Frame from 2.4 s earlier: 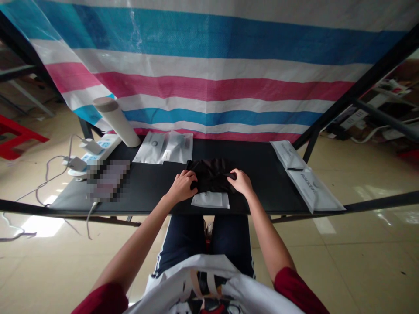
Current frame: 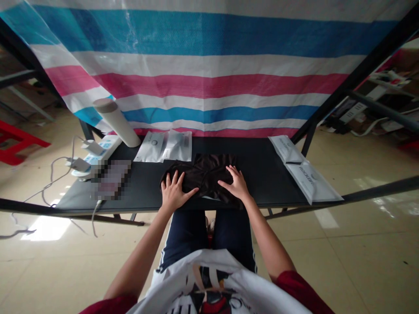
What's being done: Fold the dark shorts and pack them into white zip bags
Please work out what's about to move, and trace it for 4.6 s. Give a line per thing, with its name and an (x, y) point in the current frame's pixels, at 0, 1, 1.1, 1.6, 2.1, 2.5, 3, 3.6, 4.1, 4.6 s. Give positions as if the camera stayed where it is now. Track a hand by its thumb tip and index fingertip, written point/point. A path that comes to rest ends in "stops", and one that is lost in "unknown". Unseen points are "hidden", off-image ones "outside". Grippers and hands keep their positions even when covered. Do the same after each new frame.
dark shorts: (203, 179) (203, 179) (203, 179) (203, 179) (203, 179) (204, 178) (207, 179) (219, 179) (214, 179) (210, 182)
left hand: (196, 189)/(184, 173) (158, 177)/(158, 178) (158, 177)/(157, 178) (158, 176)/(156, 182) (157, 177)/(156, 185) (156, 181)/(154, 187) (170, 175)/(161, 183) (218, 173)/(219, 173) (201, 214)/(204, 191) (191, 196)/(189, 199)

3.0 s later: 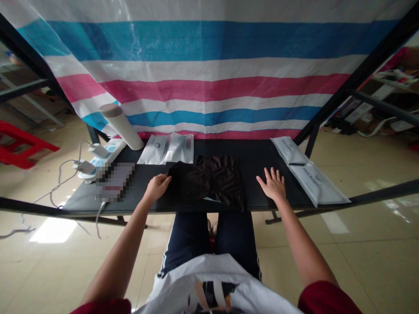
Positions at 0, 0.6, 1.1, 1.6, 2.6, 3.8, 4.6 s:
dark shorts: (209, 181) (221, 181) (216, 182) (212, 184) (213, 182) (213, 192) (214, 179)
left hand: (172, 177)/(164, 185) (220, 175)/(221, 175) (203, 217)/(206, 193) (193, 198)/(191, 201) (197, 184)/(193, 181) (193, 192)/(188, 194) (208, 198)/(204, 185)

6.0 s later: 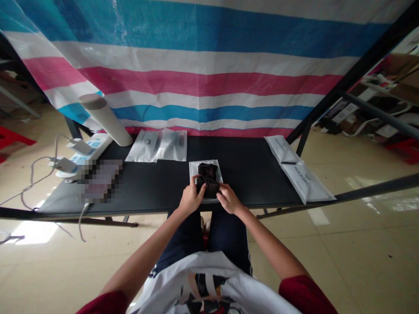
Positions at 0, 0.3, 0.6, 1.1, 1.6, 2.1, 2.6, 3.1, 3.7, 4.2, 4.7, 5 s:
dark shorts: (208, 179) (207, 178) (207, 176) (206, 173) (208, 174) (208, 180) (219, 181) (218, 183) hidden hidden hidden hidden
white zip bag: (205, 181) (205, 181) (205, 181) (205, 185) (204, 184) (197, 188) (192, 186) (199, 183) (205, 182) (205, 184) (207, 191) (204, 190)
left hand: (205, 185)/(201, 178) (204, 185)/(203, 186) (205, 187)/(203, 184) (198, 183)/(194, 174) (223, 196)/(223, 192) (223, 195)/(215, 200) (208, 187)/(209, 193) (213, 183)/(212, 190) (222, 186)/(217, 188) (221, 203)/(221, 205) (222, 215)/(226, 216) (196, 194)/(190, 188)
right hand: (216, 194)/(209, 189) (213, 197)/(211, 183) (208, 200)/(205, 189) (209, 164)/(209, 165) (206, 167)/(208, 167) (207, 180)/(209, 178) (225, 175)/(218, 178) (213, 177)/(212, 179) (214, 177)/(212, 180) (220, 200)/(226, 202) (219, 168)/(224, 170) (219, 168)/(222, 171)

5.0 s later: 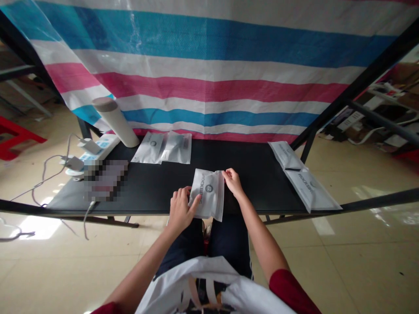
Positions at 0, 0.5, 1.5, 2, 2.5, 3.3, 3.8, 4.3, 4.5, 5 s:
white zip bag: (208, 194) (197, 196) (157, 145) stops
white zip bag: (311, 188) (311, 188) (311, 188) (283, 191) (207, 198) (210, 199) (206, 194) (205, 193) (205, 192) (207, 186)
left hand: (199, 197)/(194, 191) (189, 192)/(185, 193) (164, 146)/(154, 144) (165, 164)/(158, 155) (209, 166)/(208, 167) (212, 171)/(215, 173) (212, 168)/(213, 171) (215, 169)/(215, 171) (216, 167)/(215, 170) (217, 165)/(216, 162)
right hand: (223, 172)/(226, 175) (231, 184)/(233, 183) (269, 180)/(272, 177) (284, 189)/(288, 180) (203, 199)/(210, 180) (214, 170)/(213, 176) (215, 182)/(216, 191) (219, 197)/(221, 209) (220, 201)/(220, 213) (223, 206)/(220, 205)

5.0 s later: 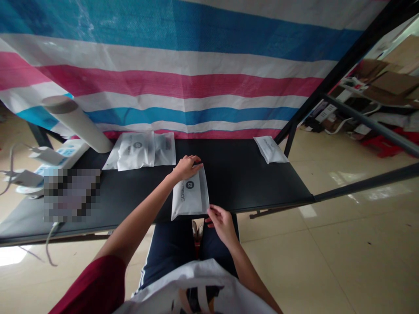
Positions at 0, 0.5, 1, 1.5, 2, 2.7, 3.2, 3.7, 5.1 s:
white zip bag: (191, 191) (191, 191) (191, 191) (191, 192) (192, 193) (194, 194) (193, 194) (193, 195) (196, 198)
dark shorts: hidden hidden hidden hidden hidden (218, 184) (226, 181) (206, 183) (195, 184)
left hand: (202, 166)/(201, 163) (188, 187)/(185, 172) (183, 191)/(180, 175) (188, 196)/(184, 177) (190, 196)/(186, 178) (193, 198)/(190, 181) (193, 198)/(190, 182) (193, 197)/(190, 181) (185, 191)/(183, 177)
right hand: (209, 209)/(206, 207) (216, 199)/(214, 197) (203, 184)/(202, 183) (190, 189)/(197, 189) (196, 190)/(199, 189) (223, 180)/(221, 184) (234, 178)/(233, 181) (208, 180)/(211, 183) (211, 181)/(210, 176)

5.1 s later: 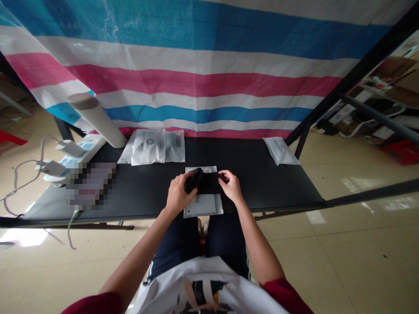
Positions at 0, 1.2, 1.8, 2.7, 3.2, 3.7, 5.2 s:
left hand: (195, 188)/(192, 174) (175, 180)/(176, 172) (181, 174)/(184, 170) (183, 162)/(180, 162) (184, 163)/(181, 166) (178, 178)/(177, 176) (174, 216)/(177, 213)
right hand: (220, 179)/(218, 174) (237, 182)/(233, 175) (232, 176)/(229, 174) (225, 160)/(225, 160) (230, 160)/(229, 161) (227, 175)/(227, 173) (239, 210)/(236, 208)

